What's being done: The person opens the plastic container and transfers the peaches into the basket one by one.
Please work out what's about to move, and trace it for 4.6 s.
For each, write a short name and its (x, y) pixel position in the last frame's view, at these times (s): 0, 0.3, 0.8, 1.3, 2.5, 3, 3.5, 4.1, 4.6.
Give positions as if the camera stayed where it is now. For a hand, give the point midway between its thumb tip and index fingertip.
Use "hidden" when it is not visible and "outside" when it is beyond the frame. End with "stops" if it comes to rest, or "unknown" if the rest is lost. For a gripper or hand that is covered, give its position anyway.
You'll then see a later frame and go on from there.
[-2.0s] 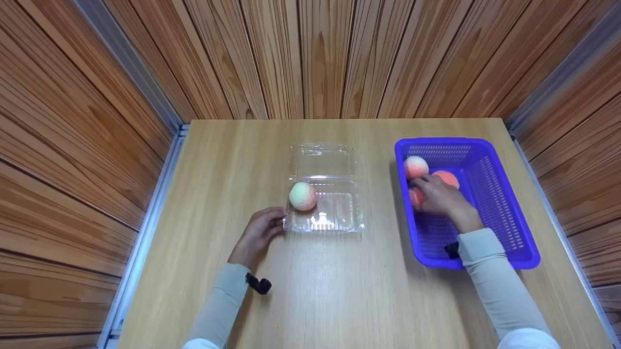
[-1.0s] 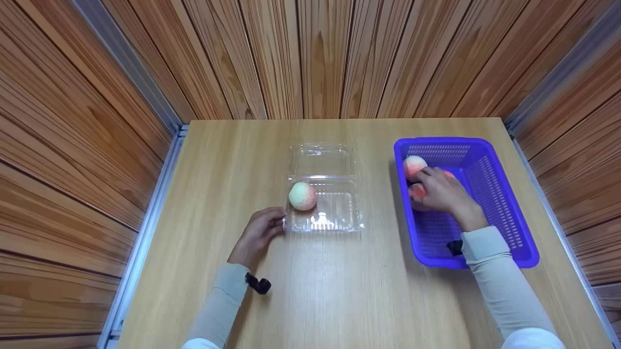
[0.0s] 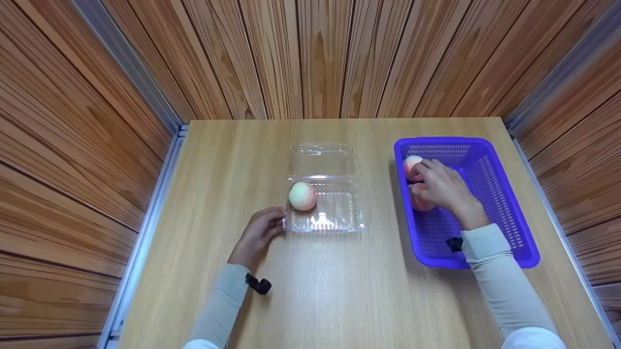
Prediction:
right hand: (416, 183) (416, 182) (414, 179) (408, 175) (397, 173) (391, 175) (385, 177) (379, 178) (375, 178)

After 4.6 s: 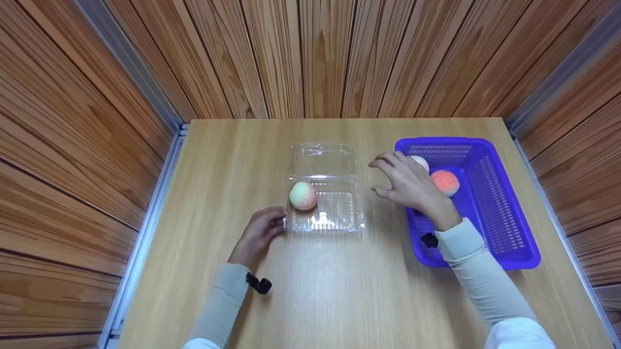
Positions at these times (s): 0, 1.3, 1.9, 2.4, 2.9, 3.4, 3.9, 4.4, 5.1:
right hand: (376, 178) (361, 178) (354, 181) (347, 182) (342, 183) (337, 185) (333, 187) (327, 190) (319, 193)

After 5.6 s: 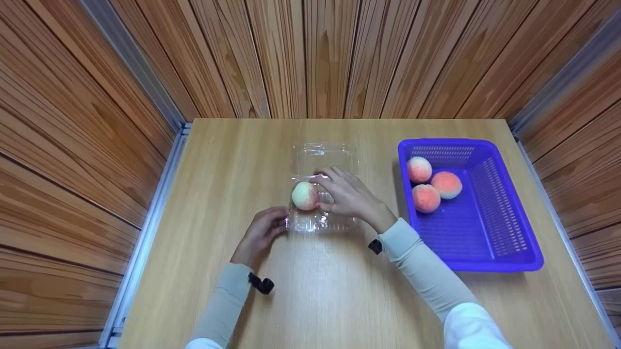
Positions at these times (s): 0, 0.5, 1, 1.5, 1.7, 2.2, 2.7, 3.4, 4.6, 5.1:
right hand: (318, 194) (317, 194) (314, 195) (312, 197) (310, 196) (308, 197) (307, 197) (305, 201) (304, 211) (305, 212)

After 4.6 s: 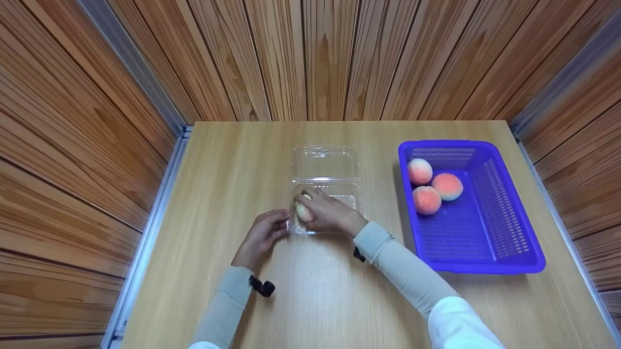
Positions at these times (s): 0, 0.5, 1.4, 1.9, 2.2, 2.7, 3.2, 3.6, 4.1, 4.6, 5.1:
pale green and pink peach: (309, 208) (309, 209) (309, 206) (311, 204) (312, 202) (316, 201) (322, 198) (330, 195) (340, 191) (349, 189) (359, 186)
right hand: (304, 213) (305, 214) (305, 211) (308, 209) (310, 207) (314, 206) (319, 204) (326, 200) (335, 196) (344, 194) (355, 192)

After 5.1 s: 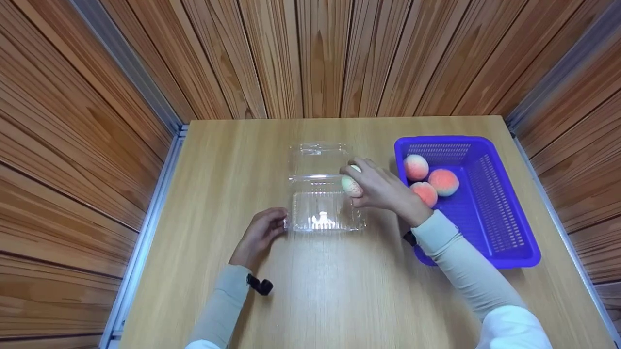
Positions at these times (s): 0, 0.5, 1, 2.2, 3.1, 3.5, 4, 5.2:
pale green and pink peach: (355, 182) (369, 179) (385, 177) (418, 168) (434, 171) (442, 172) (449, 168) (460, 161)
right hand: (351, 188) (365, 184) (381, 180) (414, 171) (429, 172) (437, 173) (445, 169) (459, 160)

